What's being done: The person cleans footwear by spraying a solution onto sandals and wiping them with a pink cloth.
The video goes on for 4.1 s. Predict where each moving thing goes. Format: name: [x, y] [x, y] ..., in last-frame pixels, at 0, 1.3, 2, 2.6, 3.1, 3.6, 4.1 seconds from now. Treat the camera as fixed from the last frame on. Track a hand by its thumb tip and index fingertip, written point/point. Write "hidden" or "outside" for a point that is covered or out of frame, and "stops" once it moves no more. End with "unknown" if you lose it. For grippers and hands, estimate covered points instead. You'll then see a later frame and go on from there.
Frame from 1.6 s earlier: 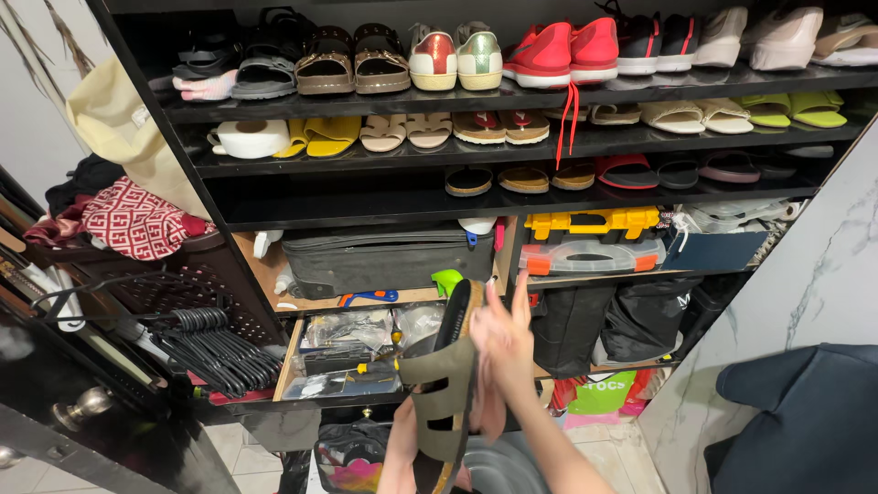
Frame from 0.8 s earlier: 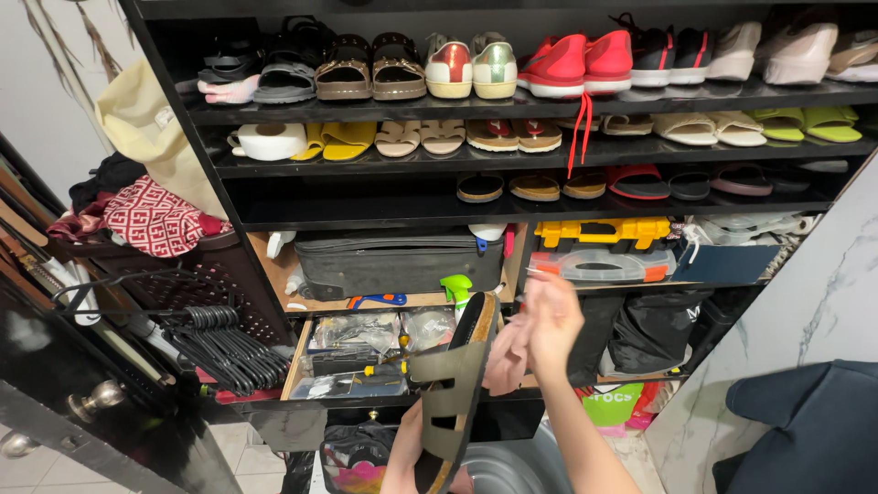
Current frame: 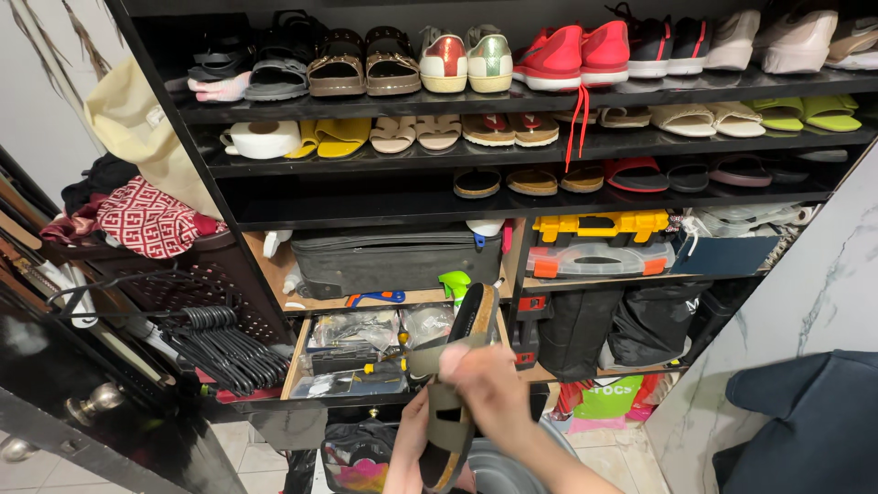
olive green strap sandal: [450, 384] [430, 359] [422, 335] [426, 342] [427, 330] [424, 339] [421, 346]
pink cloth: [460, 364] [451, 380] [447, 405] [465, 385] [478, 404] [480, 387] [471, 396]
left hand: [436, 389]/[445, 377] [407, 369]/[428, 366] [396, 348]/[418, 344] [408, 353]/[416, 345] [384, 348]/[411, 326] [392, 356]/[423, 331] [399, 364]/[429, 334]
right hand: [461, 370]/[460, 364] [456, 365]/[450, 359] [444, 428]/[433, 417] [463, 396]/[460, 391] [491, 380]/[497, 372] [473, 399]/[475, 401] [468, 421]/[455, 405]

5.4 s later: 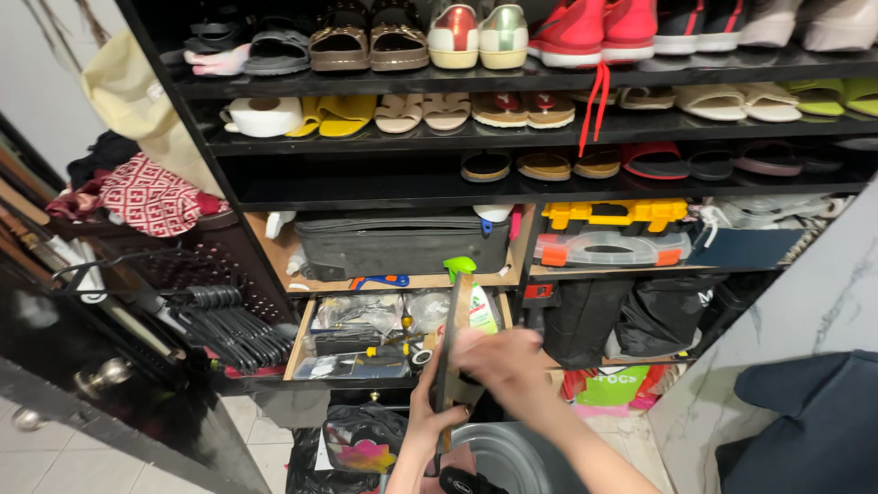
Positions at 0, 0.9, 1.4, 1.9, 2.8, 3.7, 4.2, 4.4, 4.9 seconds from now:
olive green strap sandal: [454, 364] [472, 388] [469, 410] [468, 414] [432, 372] [457, 371] [444, 345] [441, 336] [472, 364]
pink cloth: [473, 351] [509, 362] [460, 370] [486, 377] [445, 345] [454, 385] [484, 392] [479, 392] [457, 310]
left hand: [463, 413]/[444, 343] [462, 444]/[456, 370] [470, 396]/[461, 363] [452, 401]/[435, 361] [383, 355]/[400, 327] [424, 358]/[478, 358] [415, 348]/[446, 336] [411, 346]/[443, 331] [440, 370]/[473, 360]
right hand: [476, 367]/[469, 359] [487, 296]/[486, 287] [460, 404]/[448, 399] [480, 366]/[481, 359] [477, 306]/[476, 288] [472, 450]/[436, 413] [521, 398]/[518, 378] [471, 446]/[464, 405] [455, 378]/[445, 340]

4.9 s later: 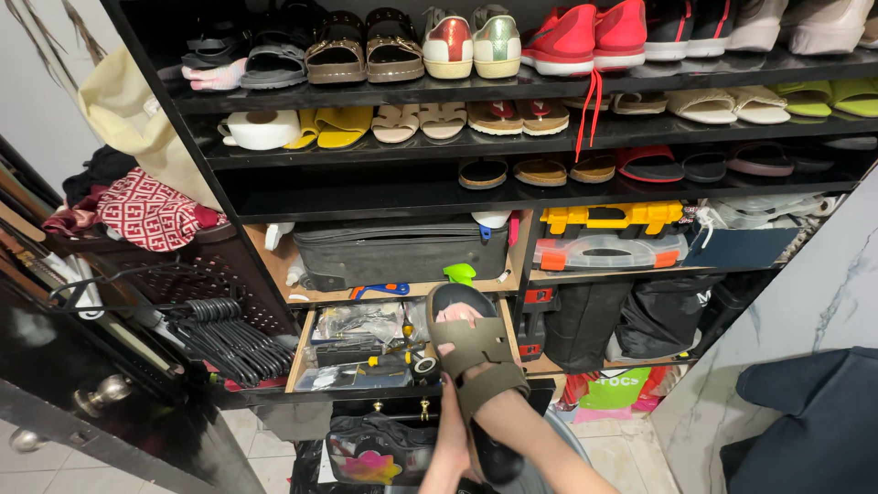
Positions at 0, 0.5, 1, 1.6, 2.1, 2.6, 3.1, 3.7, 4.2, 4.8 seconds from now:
olive green strap sandal: [475, 370] [431, 358] [399, 329] [465, 390] [442, 275] [434, 211] [432, 180] [434, 172] [426, 172] [426, 172]
pink cloth: [458, 317] [438, 368] [495, 446] [565, 376] [501, 353] [449, 283] [418, 222] [415, 184] [441, 290] [511, 375]
left hand: [442, 377]/[475, 366] [403, 372]/[433, 354] [365, 331]/[404, 312] [413, 341]/[473, 377] [342, 360]/[372, 344] [337, 365]/[362, 347] [336, 358]/[358, 340] [338, 356]/[361, 337] [382, 338]/[376, 327] [454, 361]/[467, 354]
right hand: [459, 385]/[447, 347] [459, 399]/[440, 379] [508, 452]/[503, 449] [527, 332]/[516, 337] [490, 316]/[479, 308] [458, 249]/[453, 254] [438, 199]/[429, 201] [424, 162]/[409, 158] [466, 273]/[459, 270] [522, 389]/[519, 370]

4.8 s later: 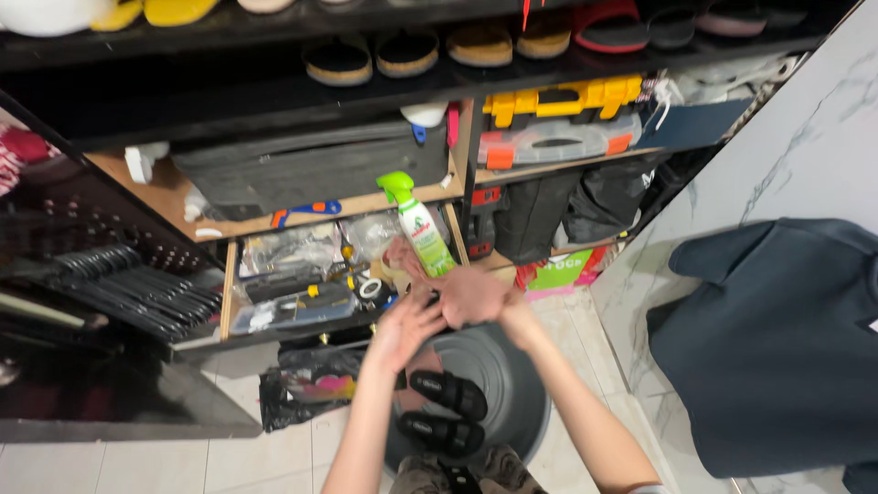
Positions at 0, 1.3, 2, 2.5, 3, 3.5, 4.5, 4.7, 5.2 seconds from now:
pink cloth: [471, 296] [490, 453] [451, 445] [462, 436] [462, 442] [465, 469] [459, 383] [455, 373] [363, 358]
black two-strap sandal: [442, 432] [442, 432] [444, 437] [445, 431] [436, 428] [412, 467] [285, 414] [284, 403] [199, 399]
left hand: [408, 297]/[421, 285] [370, 444]/[364, 430] outside [402, 477]/[406, 466] outside/[388, 481] [385, 452]/[403, 424] [288, 366]/[334, 326] [282, 353]/[332, 314] [265, 323]/[331, 315]
right hand: [482, 309]/[477, 290] [476, 439]/[468, 417] [456, 456]/[435, 432] [452, 451]/[444, 435] [438, 427]/[432, 426] [444, 454]/[438, 441] [456, 335]/[434, 332] [484, 330]/[480, 309] [380, 409]/[354, 379]

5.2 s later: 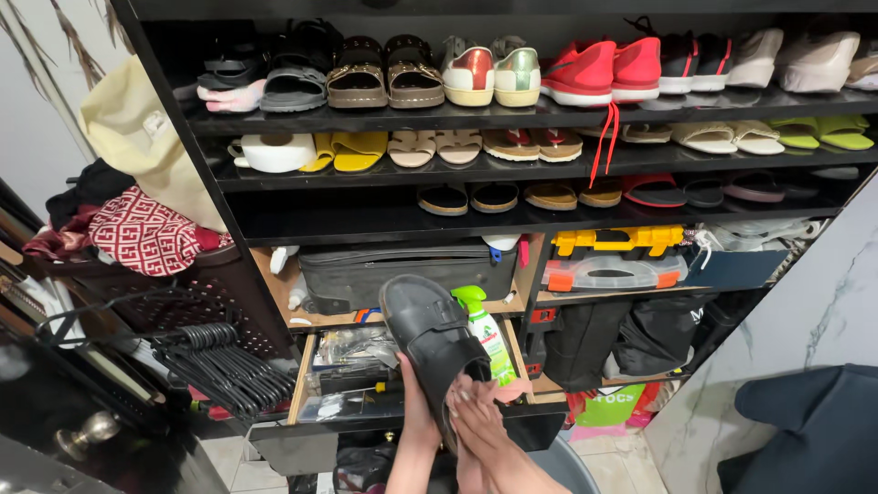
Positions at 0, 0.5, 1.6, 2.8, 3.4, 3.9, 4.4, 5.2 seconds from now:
pink cloth: [464, 401] [456, 316] [483, 392] [474, 408] [477, 407] [555, 375] [500, 348] [494, 340]
black two-strap sandal: [435, 346] [472, 370] [439, 347] [439, 373] [430, 386] [464, 423] [485, 430] [493, 433]
left hand: [397, 354]/[453, 351] [439, 368]/[478, 355] [401, 356]/[447, 333] [404, 383]/[457, 360] [400, 399]/[431, 374] [420, 403]/[469, 398] [443, 413]/[480, 410] [452, 413]/[481, 410]
right hand: [474, 452]/[456, 418] [466, 409]/[455, 370] [479, 480]/[474, 418] [493, 462]/[460, 425] [486, 463]/[466, 430] [592, 380]/[566, 350] [519, 376]/[502, 362] [507, 350]/[516, 337]

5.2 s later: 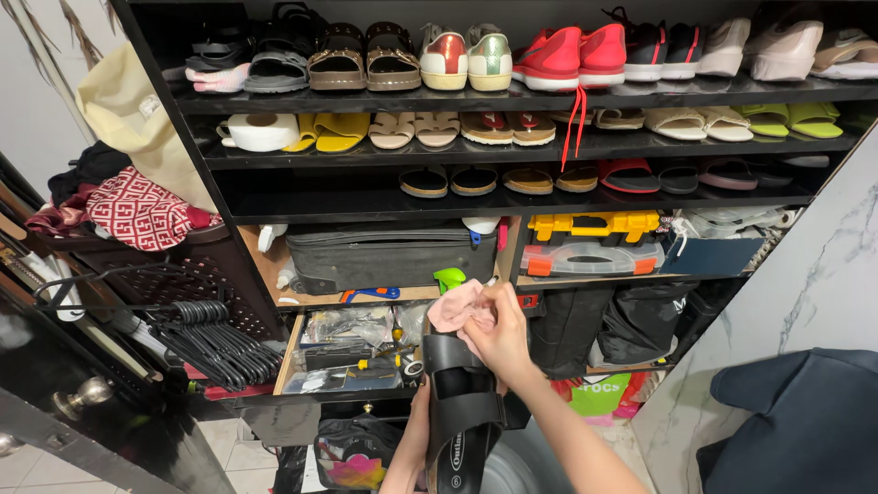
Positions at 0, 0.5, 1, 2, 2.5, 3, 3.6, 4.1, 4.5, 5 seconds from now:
pink cloth: [458, 307] [509, 333] [455, 316] [457, 313] [446, 319] [422, 408] [408, 388] [423, 418] [430, 415] [480, 378]
black two-strap sandal: [462, 398] [450, 397] [460, 409] [467, 402] [462, 401] [408, 350] [382, 336] [386, 360] [396, 361] [409, 378]
left hand: [425, 379]/[454, 378] [410, 383]/[448, 391] [428, 379]/[452, 380] [445, 381]/[443, 361] [439, 372]/[434, 353] [382, 355]/[395, 336] [369, 364]/[382, 330] [365, 370]/[395, 349] [384, 382]/[413, 364] [399, 360]/[429, 342]
right hand: [470, 317]/[478, 304] [517, 342]/[505, 332] [457, 329]/[471, 308] [467, 322]/[477, 313] [460, 328]/[470, 324] [432, 416]/[435, 407] [414, 409]/[410, 387] [435, 431]/[418, 419] [431, 419]/[429, 406] [486, 388]/[485, 370]

